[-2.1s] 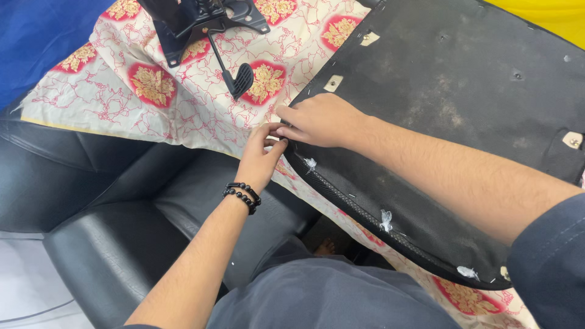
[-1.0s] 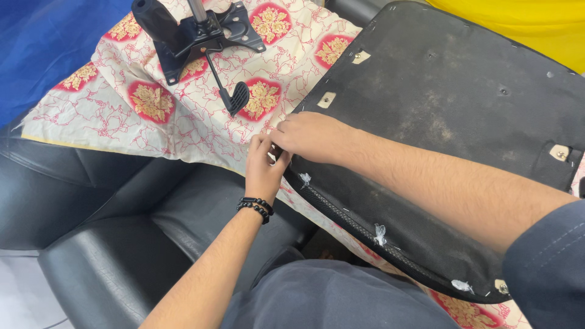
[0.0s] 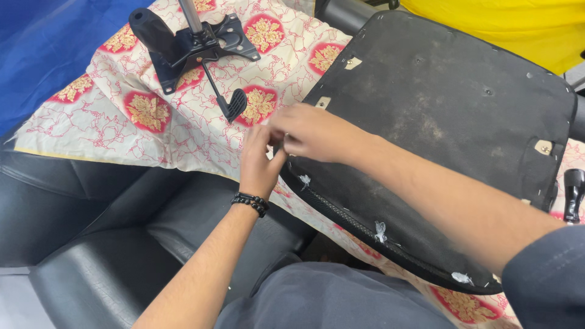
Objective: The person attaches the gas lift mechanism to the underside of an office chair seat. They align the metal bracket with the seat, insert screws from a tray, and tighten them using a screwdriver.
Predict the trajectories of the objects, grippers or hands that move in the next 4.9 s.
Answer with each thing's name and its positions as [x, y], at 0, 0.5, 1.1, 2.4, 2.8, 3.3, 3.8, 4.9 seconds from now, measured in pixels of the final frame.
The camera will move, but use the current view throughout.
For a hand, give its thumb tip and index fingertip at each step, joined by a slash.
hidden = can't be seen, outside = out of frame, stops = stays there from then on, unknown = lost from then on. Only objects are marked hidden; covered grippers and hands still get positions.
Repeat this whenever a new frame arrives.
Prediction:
shorter black-handled screwdriver: hidden [574, 217] [574, 217] outside outside outside outside outside
left hand: [285, 147]/[279, 137] [423, 190]/[432, 186] [463, 213]/[471, 209] [512, 281]/[509, 272] [511, 286]/[507, 273] [515, 288]/[514, 275] [519, 294]/[513, 281] [524, 290]/[517, 275]
right hand: [285, 142]/[279, 136] [537, 232]/[547, 228] outside [565, 278]/[565, 269] [566, 286]/[562, 279] [535, 282]/[533, 278] outside [579, 294]/[563, 259]

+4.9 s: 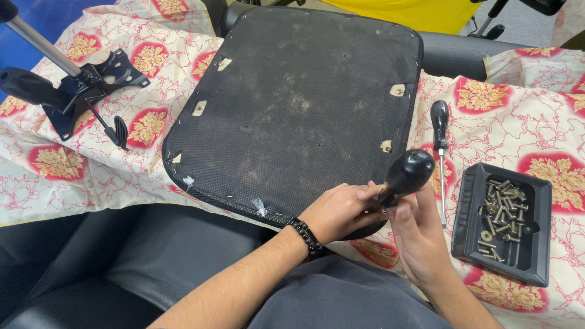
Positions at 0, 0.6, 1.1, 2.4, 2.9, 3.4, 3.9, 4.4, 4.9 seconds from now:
shorter black-handled screwdriver: [399, 186] [401, 179] [403, 180] [406, 185] [396, 191] [457, 156] [421, 164] stops
left hand: [384, 217]/[383, 206] [383, 219]/[379, 206] [383, 216]/[387, 198] [387, 216]/[383, 203] [380, 219]/[379, 203] [381, 223]/[368, 208] [375, 218]/[377, 208] [360, 216]/[361, 205] [359, 207]/[363, 201]
right hand: [396, 203]/[389, 179] [391, 197]/[385, 176] [392, 202]/[397, 170] [397, 202]/[386, 176] [398, 203]/[384, 177] [462, 163]/[454, 162] [422, 191]/[430, 178] [369, 219]/[384, 219] [368, 225]/[372, 212]

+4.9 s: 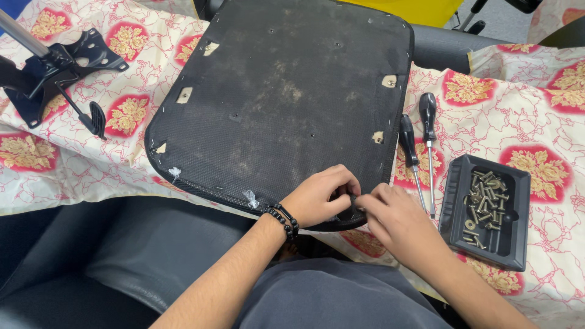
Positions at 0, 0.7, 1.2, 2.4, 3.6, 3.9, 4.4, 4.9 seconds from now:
left hand: [350, 198]/[354, 193] [350, 191]/[352, 188] [354, 183]/[351, 184] stops
right hand: [360, 216]/[364, 203] [364, 212]/[361, 200] [374, 221]/[360, 203] [367, 225]/[360, 202] [367, 216]/[374, 202] [364, 212]/[374, 196] [374, 219]/[363, 204] [364, 215]/[366, 199]

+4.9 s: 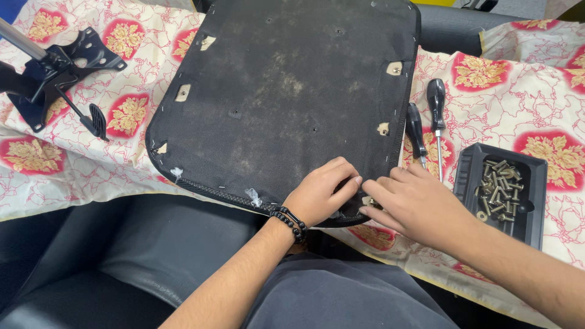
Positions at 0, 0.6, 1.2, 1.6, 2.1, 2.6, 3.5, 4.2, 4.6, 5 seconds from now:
right hand: [370, 213]/[372, 195] [379, 216]/[371, 205] [372, 210]/[376, 200] [376, 213]/[374, 201] [369, 212]/[371, 195] [373, 217]/[375, 198] [372, 211]/[373, 200] [371, 216]/[364, 196] [388, 213]/[371, 202] [370, 211]/[382, 195]

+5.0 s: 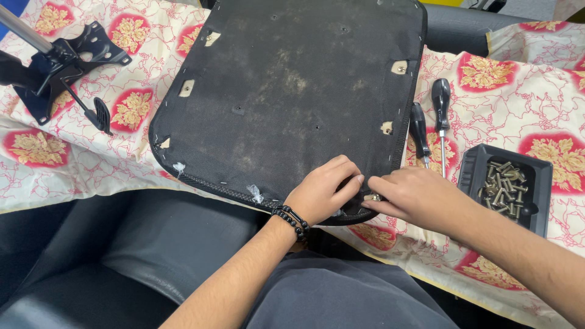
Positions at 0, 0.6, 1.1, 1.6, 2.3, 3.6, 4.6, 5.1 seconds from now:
brass-colored screw: [375, 197] hidden hidden [406, 174] hidden hidden hidden hidden
left hand: [360, 179]/[357, 179] [360, 179]/[357, 179] [361, 179]/[357, 179] [361, 180]/[358, 181] [359, 181]/[357, 183] [84, 127]/[77, 121] [2, 87]/[36, 75] outside/[16, 60]
right hand: [372, 210]/[383, 194] [379, 210]/[379, 198] [378, 215]/[375, 199] [415, 179]/[418, 167] [488, 211]/[489, 205] [192, 151]/[193, 145] [112, 114]/[118, 117] [105, 105]/[110, 106]

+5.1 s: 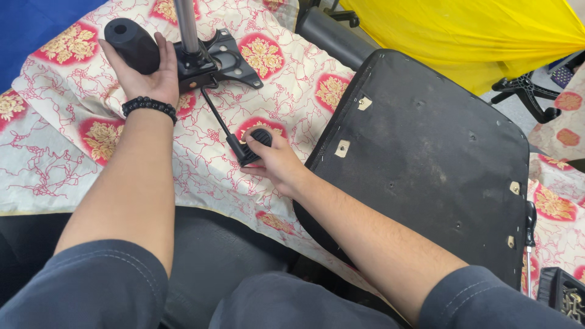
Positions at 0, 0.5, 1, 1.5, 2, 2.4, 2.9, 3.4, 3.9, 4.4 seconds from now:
black chair mechanism with gas lift cylinder: [190, 60] [209, 81] [226, 91] [226, 83] [219, 93] [216, 91] [202, 83] [246, 95] [360, 126] [454, 156]
left hand: [99, 44]/[125, 37] [120, 68]/[145, 57] [138, 82]/[192, 87] [143, 74]/[192, 85] [201, 105]/[152, 84] [200, 96]/[158, 84] [184, 71]/[133, 54] [228, 79]/[176, 67] [351, 126]/[308, 114] [475, 189]/[430, 168]
right hand: [248, 138]/[245, 137] [279, 149]/[275, 153] [298, 164]/[289, 168] [277, 157]/[270, 158] [213, 74]/[219, 69] [212, 73]/[217, 69] [210, 49]/[219, 42] [258, 50]/[265, 42] [378, 84]/[381, 75] [471, 119]/[469, 117]

